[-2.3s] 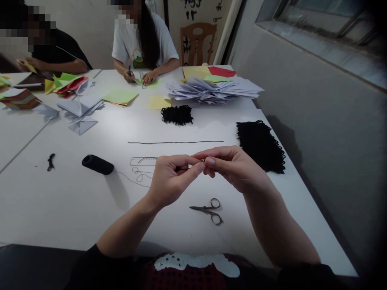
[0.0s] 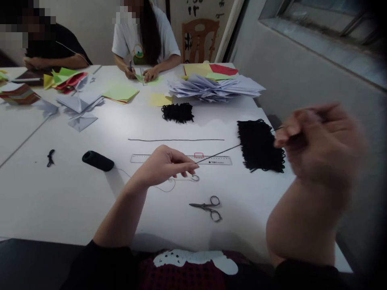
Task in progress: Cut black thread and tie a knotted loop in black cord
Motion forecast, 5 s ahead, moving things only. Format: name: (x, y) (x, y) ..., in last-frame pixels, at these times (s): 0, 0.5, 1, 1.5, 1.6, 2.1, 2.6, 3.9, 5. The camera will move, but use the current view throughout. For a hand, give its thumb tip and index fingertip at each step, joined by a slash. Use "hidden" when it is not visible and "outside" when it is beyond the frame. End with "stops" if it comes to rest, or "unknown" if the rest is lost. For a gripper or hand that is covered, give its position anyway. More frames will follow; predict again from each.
small metal scissors: (209, 208) (209, 208) (209, 208) (207, 209) (206, 209) (208, 200) (201, 201) (218, 206) (218, 206)
length of black cord: (219, 153) (232, 156) (210, 169) (197, 176) (199, 176) (204, 178) (204, 177) (209, 177) (207, 171)
left hand: (199, 166)/(197, 170) (186, 168)/(181, 173) (187, 160)/(182, 165) (186, 148)/(182, 154) (186, 148)/(183, 154) (197, 163)/(193, 169) (199, 169)/(195, 175) (196, 164)/(191, 170) (186, 157)/(183, 162)

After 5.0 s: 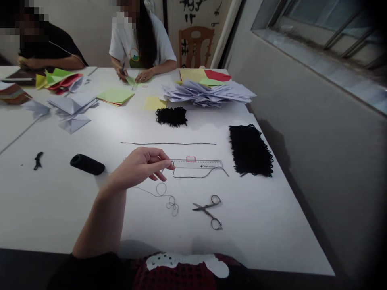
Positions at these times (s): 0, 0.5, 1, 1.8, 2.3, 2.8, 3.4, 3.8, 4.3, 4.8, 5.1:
length of black cord: (193, 177) (192, 176) (194, 177) (195, 177) (189, 178) (191, 183) (174, 171) (171, 164) (176, 162) stops
left hand: (173, 163)/(171, 168) (173, 163)/(170, 169) (172, 161)/(171, 167) (172, 161)/(171, 166) (169, 159)/(167, 164) (179, 171)/(177, 178) (140, 169)/(141, 172) (122, 164)/(124, 166) (123, 162)/(124, 165) (117, 162)/(116, 157) (139, 170)/(133, 159)

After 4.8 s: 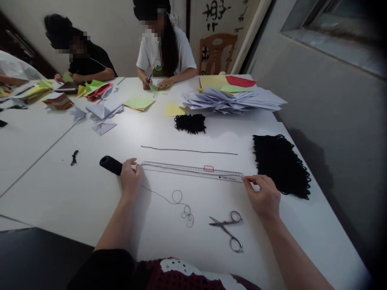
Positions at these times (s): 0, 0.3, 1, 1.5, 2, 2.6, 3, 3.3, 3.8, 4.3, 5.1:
length of black cord: (192, 170) (194, 172) (162, 172) (173, 183) (168, 183) (149, 171) (164, 182) (163, 180) (142, 169) (153, 166) (153, 166)
thin black thread: (181, 204) (181, 204) (181, 204) (181, 204) (180, 199) (206, 176) (205, 164) (209, 162) (191, 178) (196, 175) (204, 177)
left hand: (138, 165)/(137, 160) (157, 174)/(152, 163) (199, 166)/(203, 171) (193, 162)/(189, 169) (185, 161)/(185, 166) (200, 172)/(195, 180) (174, 156)/(172, 161) (162, 153)/(161, 159) (180, 137)/(182, 142) (202, 152)/(198, 162) (205, 157)/(206, 163)
right hand: (245, 178)/(245, 180) (244, 178)/(244, 180) (206, 175)/(205, 175) (201, 192)/(199, 191) (208, 209)/(207, 212) (225, 176)/(231, 176) (244, 167)/(251, 166) (265, 161)/(275, 160) (225, 184)/(223, 186) (208, 174)/(206, 172) (227, 187)/(228, 193)

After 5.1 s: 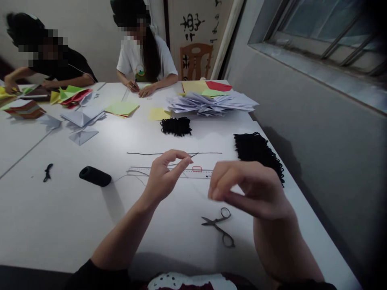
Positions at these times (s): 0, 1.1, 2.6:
thin black thread: (190, 178) (197, 158) (197, 157)
left hand: (191, 158)/(192, 164) (192, 158)/(196, 160) (193, 157)/(197, 158)
right hand: (212, 184)/(212, 190) (203, 153)/(199, 155) (203, 156)/(192, 148)

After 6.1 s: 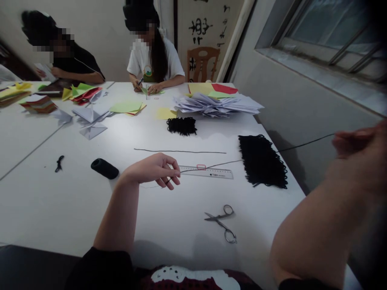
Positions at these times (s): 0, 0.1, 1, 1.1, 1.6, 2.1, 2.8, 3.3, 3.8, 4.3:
small metal scissors: (221, 221) (221, 221) (221, 221) (221, 221) (221, 221) (217, 224) (206, 216) (161, 182) (164, 183) (165, 180)
length of black cord: (221, 164) (220, 175) (183, 172) (184, 171) (183, 184) (187, 181) (185, 181) (201, 179) (201, 179) (204, 179)
thin black thread: (151, 187) (150, 188) hidden hidden hidden (138, 182) (135, 182) (131, 178) (135, 178) (139, 175)
left hand: (184, 177)/(178, 178) (184, 174)/(178, 176) (183, 178)/(178, 181) (182, 177)/(177, 180) (173, 172)/(169, 174) (169, 166)/(166, 169) (163, 163)/(160, 167) (160, 159)/(158, 164) (164, 163)/(162, 167) (166, 162)/(164, 166)

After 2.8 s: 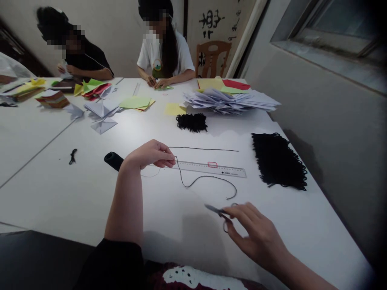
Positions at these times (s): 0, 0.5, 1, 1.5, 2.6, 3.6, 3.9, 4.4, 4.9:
small metal scissors: (221, 213) (175, 176) (178, 178) (180, 174) (210, 217) stops
length of black cord: (200, 177) (217, 175) (217, 176) (221, 175) (200, 173) (186, 158) (180, 154) (178, 152) (176, 152)
thin black thread: (152, 176) (149, 172) (153, 172) (156, 169) (163, 172) stops
left hand: (177, 158)/(174, 162) (174, 154)/(172, 159) (179, 158)/(176, 162) (180, 156)/(178, 161) (168, 150)/(163, 151) (246, 149)/(247, 163) (239, 155)/(239, 169) (239, 161)/(238, 174) (240, 159)/(243, 167)
right hand: (229, 218)/(222, 213) (168, 188)/(179, 187) (171, 186)/(179, 186) (173, 183)/(178, 186) (233, 200)/(229, 198) (249, 150)/(246, 156) (248, 156)/(245, 157) (241, 160)/(243, 163) (247, 160)/(240, 156)

